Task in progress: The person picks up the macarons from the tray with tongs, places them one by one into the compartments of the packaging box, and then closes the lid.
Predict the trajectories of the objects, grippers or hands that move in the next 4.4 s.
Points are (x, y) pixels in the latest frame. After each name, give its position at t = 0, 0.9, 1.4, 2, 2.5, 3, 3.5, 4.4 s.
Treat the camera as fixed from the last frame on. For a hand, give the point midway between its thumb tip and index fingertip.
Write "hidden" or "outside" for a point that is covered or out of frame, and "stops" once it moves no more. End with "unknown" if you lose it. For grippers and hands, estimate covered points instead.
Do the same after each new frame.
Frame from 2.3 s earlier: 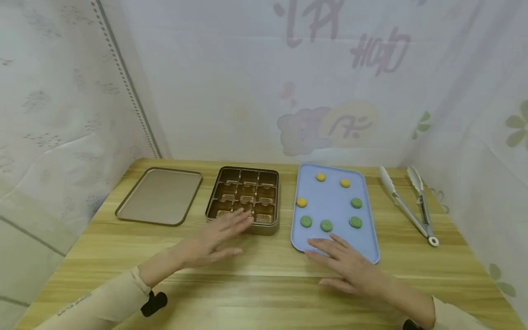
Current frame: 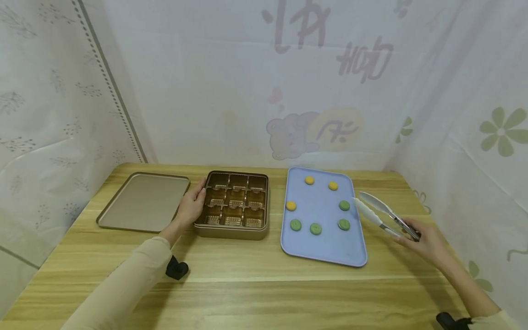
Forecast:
metal tongs with white tips: (389, 219) (381, 237) (381, 238) (377, 234) (318, 220) (291, 219) (292, 219) (303, 225)
green macaron: (343, 225) (343, 225) (344, 224) (340, 219) (283, 209) (255, 216) (255, 216) (251, 224)
right hand: (393, 230) (390, 247) (387, 247) (382, 242) (325, 228) (297, 222) (297, 222) (308, 232)

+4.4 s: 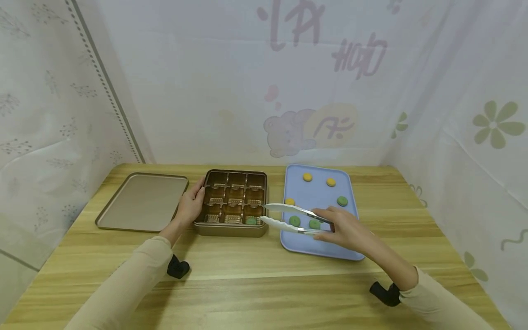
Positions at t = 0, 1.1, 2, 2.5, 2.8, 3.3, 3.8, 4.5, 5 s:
metal tongs with white tips: (303, 221) (351, 239) (351, 240) (351, 240) (352, 236) (327, 223) (286, 217) (269, 213) (269, 213)
green macaron: (314, 224) (314, 224) (314, 223) (315, 223) (316, 219) (290, 209) (248, 210) (233, 211) (233, 220)
right hand: (307, 227) (356, 245) (356, 247) (356, 246) (355, 242) (332, 231) (289, 223) (273, 217) (271, 216)

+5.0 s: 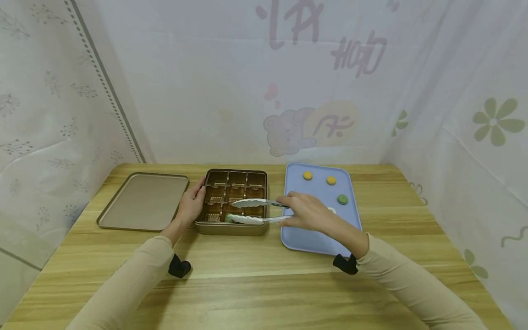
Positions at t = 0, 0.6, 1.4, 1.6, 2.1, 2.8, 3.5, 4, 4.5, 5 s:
metal tongs with white tips: (269, 212) (293, 211) (332, 230) (332, 232) (331, 232) (331, 233) (320, 213) (292, 202) (286, 199) (283, 196)
green macaron: (295, 219) (295, 219) (295, 219) (295, 219) (295, 219) (295, 218) (284, 199) (259, 193) (253, 194) (252, 191)
right hand: (271, 215) (296, 218) (337, 236) (336, 238) (335, 239) (334, 239) (323, 221) (297, 209) (290, 205) (286, 201)

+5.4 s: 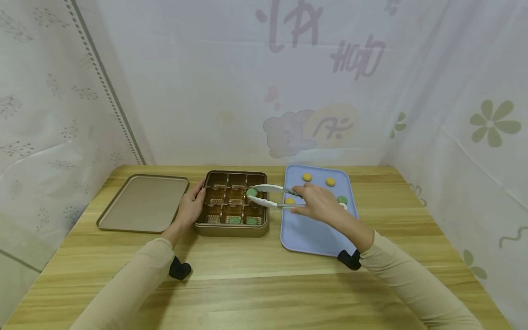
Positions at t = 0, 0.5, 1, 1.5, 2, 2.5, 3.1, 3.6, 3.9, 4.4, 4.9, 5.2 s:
metal tongs with white tips: (283, 197) (286, 199) (321, 201) (362, 211) (370, 213) (371, 213) (369, 210) (369, 211) (367, 212) stops
right hand: (285, 203) (289, 204) (325, 208) (362, 221) (374, 225) (375, 222) (374, 219) (374, 218) (371, 220) (375, 223) stops

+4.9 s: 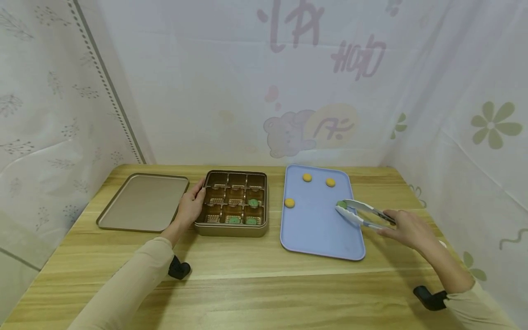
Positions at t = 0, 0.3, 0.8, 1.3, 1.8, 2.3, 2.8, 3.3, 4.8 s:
metal tongs with white tips: (370, 216) (370, 217) (370, 218) (374, 220) (372, 220) (372, 221) (366, 218) (361, 211) (263, 195)
green macaron: (342, 204) (342, 206) (343, 207) (343, 209) (343, 210) (341, 210) (338, 206) (331, 199) (234, 191)
right hand: (376, 224) (377, 225) (375, 226) (379, 228) (378, 228) (378, 229) (373, 225) (366, 219) (267, 204)

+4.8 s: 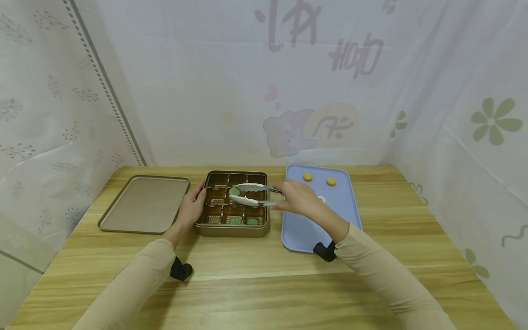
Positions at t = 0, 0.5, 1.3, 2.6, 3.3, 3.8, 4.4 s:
metal tongs with white tips: (263, 195) (264, 196) (266, 198) (323, 212) stops
green macaron: (235, 192) (234, 192) (235, 203) stops
right hand: (267, 204) (267, 204) (269, 202) (329, 220) (326, 220) stops

